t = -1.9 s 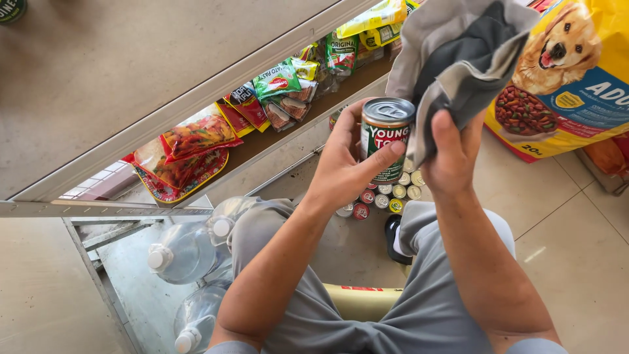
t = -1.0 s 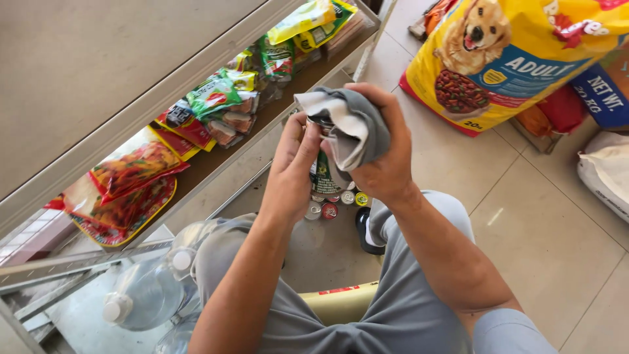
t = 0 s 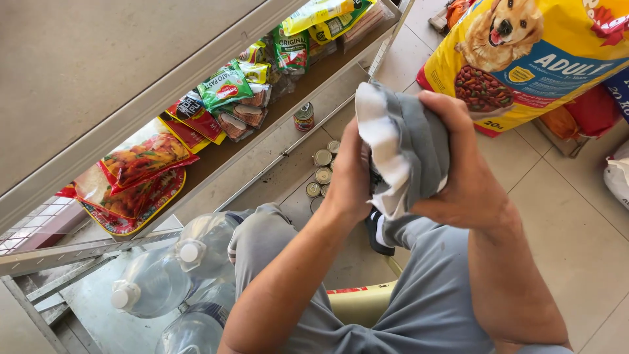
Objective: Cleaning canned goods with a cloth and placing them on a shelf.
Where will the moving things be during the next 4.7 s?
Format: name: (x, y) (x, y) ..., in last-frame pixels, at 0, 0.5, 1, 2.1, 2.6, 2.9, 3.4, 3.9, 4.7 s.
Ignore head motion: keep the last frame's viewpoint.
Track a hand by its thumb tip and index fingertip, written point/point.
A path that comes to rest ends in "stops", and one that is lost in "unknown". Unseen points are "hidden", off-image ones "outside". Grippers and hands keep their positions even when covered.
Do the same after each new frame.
Young's Town sardine can: (374, 177) (403, 144) hidden hidden hidden (337, 120) (354, 142) (353, 146) (354, 149)
gray and white cloth: (403, 148) (440, 137) (347, 149) (346, 155) (369, 147) (375, 145) (452, 111) (389, 116) (395, 127)
left hand: (364, 126)/(398, 116) (425, 198)/(402, 98) (376, 146)/(360, 99) (371, 154)/(353, 105) (364, 149)/(353, 118) (362, 146)/(346, 98) (369, 137)/(357, 105) (367, 141)/(362, 108) (369, 169)/(371, 114)
right hand: (400, 193)/(425, 96) (415, 191)/(431, 88) (359, 184)/(369, 111) (353, 161)/(370, 116) (382, 144)/(391, 99) (384, 141)/(399, 102) (460, 138)/(481, 77) (383, 154)/(388, 80) (389, 155)/(385, 92)

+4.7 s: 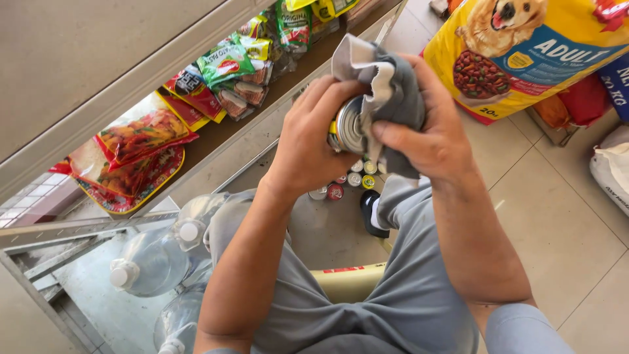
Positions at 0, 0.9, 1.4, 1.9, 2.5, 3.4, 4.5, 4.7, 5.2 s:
Young's Town sardine can: (347, 126) (351, 135) (332, 114) (337, 137) (342, 162) (333, 151) (301, 104) (290, 91) (303, 99)
gray and white cloth: (388, 103) (379, 98) (359, 97) (321, 138) (361, 101) (373, 107) (368, 112) (322, 130) (332, 117)
left hand: (362, 148)/(364, 88) (366, 140)/(366, 87) (352, 127)/(338, 77) (326, 139)/(335, 102) (328, 110)/(353, 106) (316, 87)/(370, 103) (258, 83)/(301, 76) (262, 88)/(306, 83) (279, 88)/(327, 79)
right hand: (382, 132)/(379, 65) (363, 129)/(378, 50) (357, 131)/(364, 56) (315, 179)/(336, 96) (346, 130)/(366, 65) (345, 137)/(372, 72) (346, 158)/(371, 80) (309, 184)/(340, 91) (331, 152)/(343, 84)

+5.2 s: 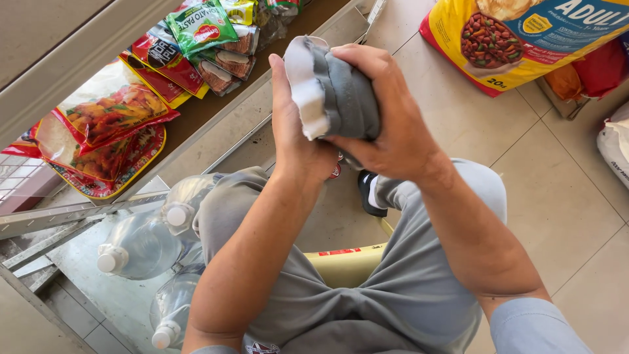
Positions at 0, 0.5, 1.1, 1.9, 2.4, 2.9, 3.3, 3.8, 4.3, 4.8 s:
Young's Town sardine can: (297, 73) (313, 83) (324, 91) (335, 77) (328, 82) (306, 39) (312, 39) (355, 81) (339, 83) (354, 74)
gray and white cloth: (329, 93) (363, 89) (365, 86) (386, 76) (379, 94) (334, 96) (336, 103) (421, 57) (375, 76) (379, 78)
left hand: (270, 61)/(324, 50) (274, 53)/(330, 49) (290, 56)/(344, 49) (287, 42)/(345, 38) (290, 50)/(348, 45) (297, 68)/(328, 49) (293, 60)/(336, 46) (323, 50)/(356, 47) (339, 57)/(355, 56) (350, 81)/(356, 62)
right hand: (329, 134)/(342, 54) (344, 140)/(360, 43) (341, 131)/(374, 33) (363, 128)/(392, 30) (344, 141)/(375, 57) (324, 139)/(335, 67) (329, 137)/(343, 71) (399, 107)/(418, 29) (349, 119)/(387, 24) (354, 113)/(394, 23)

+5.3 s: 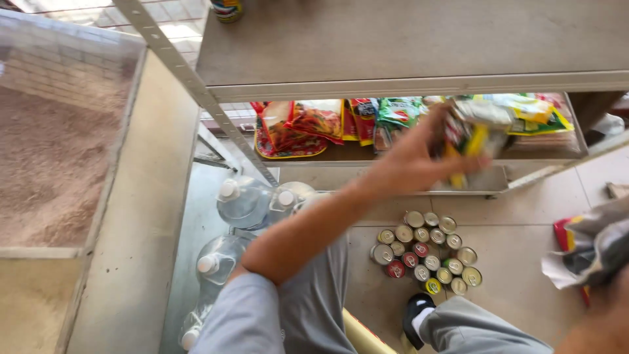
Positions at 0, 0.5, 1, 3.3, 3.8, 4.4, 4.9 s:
Young's Town sardine can: (472, 138) outside outside hidden hidden outside outside
gray and white cloth: (590, 246) (575, 240) (586, 239) hidden outside (494, 158) (516, 155)
light green sardine can: hidden hidden hidden (436, 240) (486, 213) (451, 170) (466, 177)
left hand: (475, 162)/(469, 111) outside (298, 5)/outside (447, 240)/(448, 236) (487, 212)/(480, 196) (461, 114)/(485, 143) (485, 125)/(510, 137)
right hand: (597, 215)/(588, 215) (612, 207)/(575, 212) (600, 221)/(614, 202) unknown

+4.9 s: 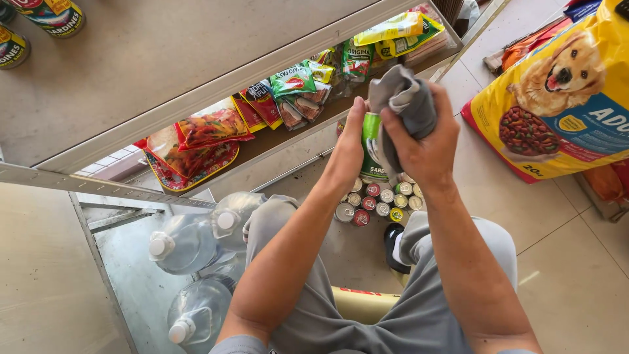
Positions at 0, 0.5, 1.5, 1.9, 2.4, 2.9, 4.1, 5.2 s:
gray and white cloth: (403, 110) (415, 100) (396, 118) (412, 113) (389, 121) (381, 126) (393, 127) (426, 111)
light green sardine can: (374, 149) (379, 153) (368, 144) (380, 151) (369, 135) (357, 119) hidden (409, 130)
left hand: (366, 99)/(391, 94) (357, 104)/(389, 112) (347, 92)/(386, 112) (361, 103)/(389, 117) (347, 105)/(378, 112) (340, 96)/(373, 103) (368, 106)/(387, 115) (396, 102)/(421, 106)
right hand: (378, 114)/(408, 82) (392, 103)/(419, 80) (366, 139)/(409, 88) (382, 128)/(415, 93) (357, 152)/(399, 86) (355, 161)/(395, 90) (369, 167)/(411, 91) (410, 151)/(448, 84)

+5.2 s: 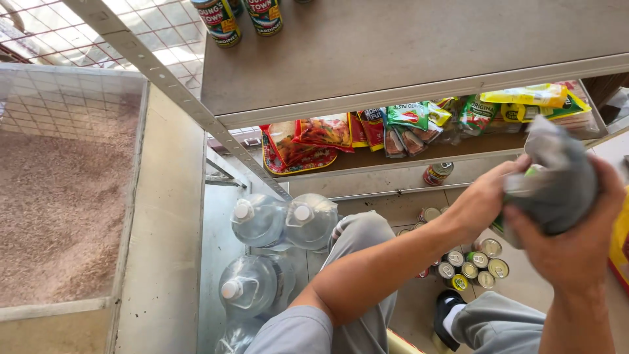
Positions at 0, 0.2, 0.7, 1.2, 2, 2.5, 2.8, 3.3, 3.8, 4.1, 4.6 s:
gray and white cloth: (552, 179) (554, 179) (560, 168) (541, 181) (515, 170) (536, 175) (517, 167) (508, 176) (531, 188) (514, 180) (518, 172)
light green sardine can: (521, 192) (510, 196) (497, 201) (484, 214) (490, 201) (493, 192) hidden hidden hidden hidden hidden
left hand: (519, 161)/(543, 173) (510, 152)/(531, 168) (498, 172)/(511, 172) (491, 160)/(520, 168) (508, 164)/(518, 159) (487, 148)/(511, 158) (474, 139)/(511, 148) (480, 174)/(490, 160) (493, 173)/(507, 179) (502, 168)/(522, 165) (500, 172)/(513, 167)
right hand: (517, 212)/(592, 160) (519, 207)/(577, 165) (521, 183)/(568, 163) (489, 207)/(573, 164) (471, 215)/(562, 154) (489, 198)/(555, 156) (464, 213)/(561, 152) (474, 228)/(564, 163) (485, 225)/(578, 165) (466, 238)/(577, 170) (473, 225)/(579, 167)

